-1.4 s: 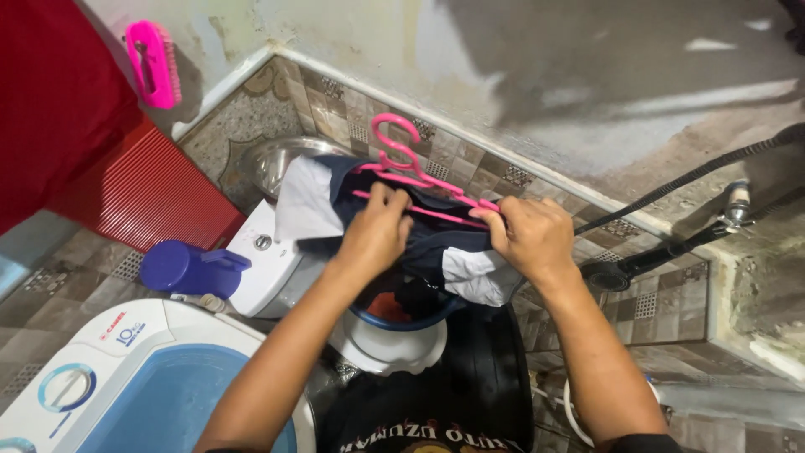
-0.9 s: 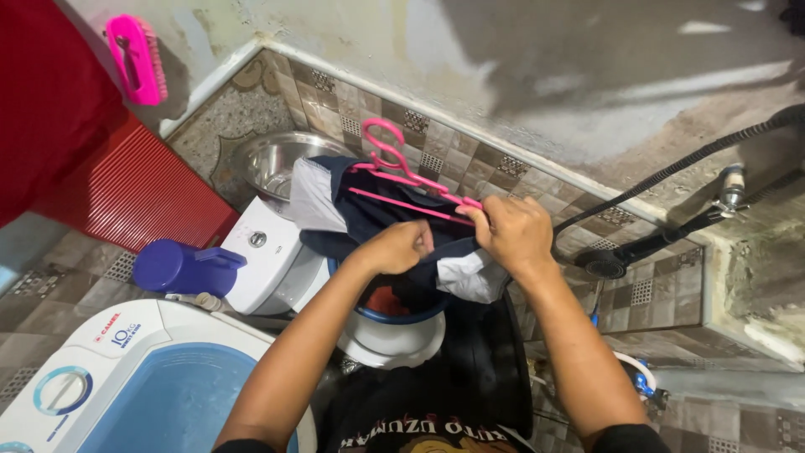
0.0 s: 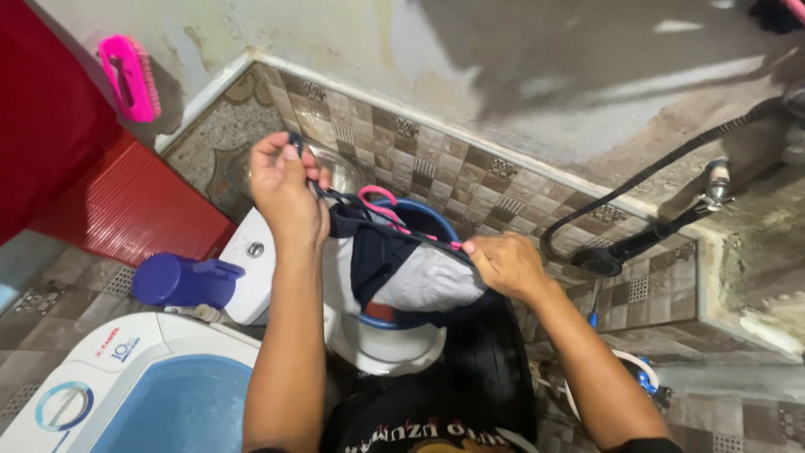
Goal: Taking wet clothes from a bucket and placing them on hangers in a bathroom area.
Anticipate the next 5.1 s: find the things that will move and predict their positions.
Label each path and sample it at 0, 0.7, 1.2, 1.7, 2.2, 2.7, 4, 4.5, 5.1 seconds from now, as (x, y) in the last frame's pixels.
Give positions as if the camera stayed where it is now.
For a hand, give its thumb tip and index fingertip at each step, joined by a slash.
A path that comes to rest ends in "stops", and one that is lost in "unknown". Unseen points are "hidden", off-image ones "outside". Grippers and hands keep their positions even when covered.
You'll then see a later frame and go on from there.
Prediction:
navy and white shorts: (396, 264) (399, 265) (410, 264) (366, 262) (344, 250) (370, 257) (298, 220) (116, 209) outside
pink plastic hanger: (390, 216) (383, 214) (416, 218) (430, 196) (392, 181) (393, 192) (271, 80) outside hidden
left hand: (295, 145)/(291, 139) (358, 132)/(360, 129) (374, 233)/(370, 194) (362, 222)/(349, 205) (326, 212)/(304, 195) (323, 232)/(274, 226) (170, 257)/(178, 249) outside unknown
right hand: (469, 247)/(474, 255) (470, 255)/(472, 253) (505, 228)/(508, 227) (542, 212)/(545, 190) (416, 256)/(416, 246) (472, 218)/(491, 199) (384, 84)/(383, 78) (212, 72)/(218, 9) outside

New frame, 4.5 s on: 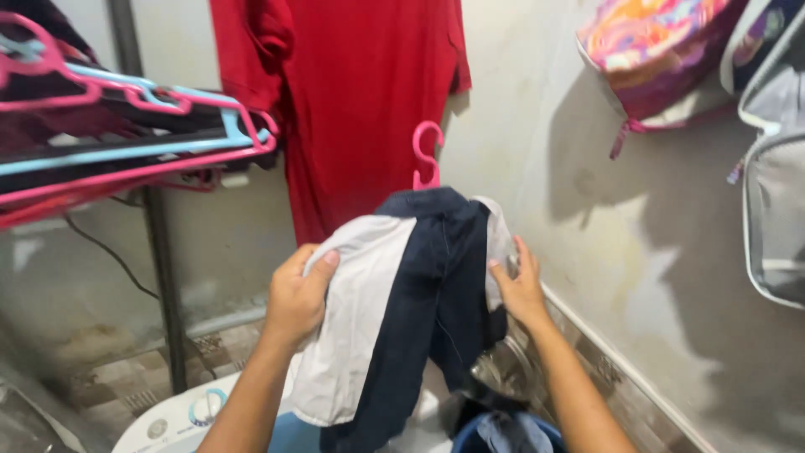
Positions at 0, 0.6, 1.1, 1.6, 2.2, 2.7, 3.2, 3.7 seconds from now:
navy and white shorts: (409, 302) (402, 112) outside outside outside (395, 27) outside outside
pink plastic hanger: (426, 176) outside outside outside outside outside outside outside
left hand: (333, 255)/(341, 259) outside/(319, 15) outside outside outside outside outside outside
right hand: (494, 262)/(518, 235) (433, 150)/(459, 120) (428, 42)/(451, 3) (427, 24)/outside (432, 25)/outside (393, 42)/(406, 18) (380, 22)/outside (382, 25)/outside

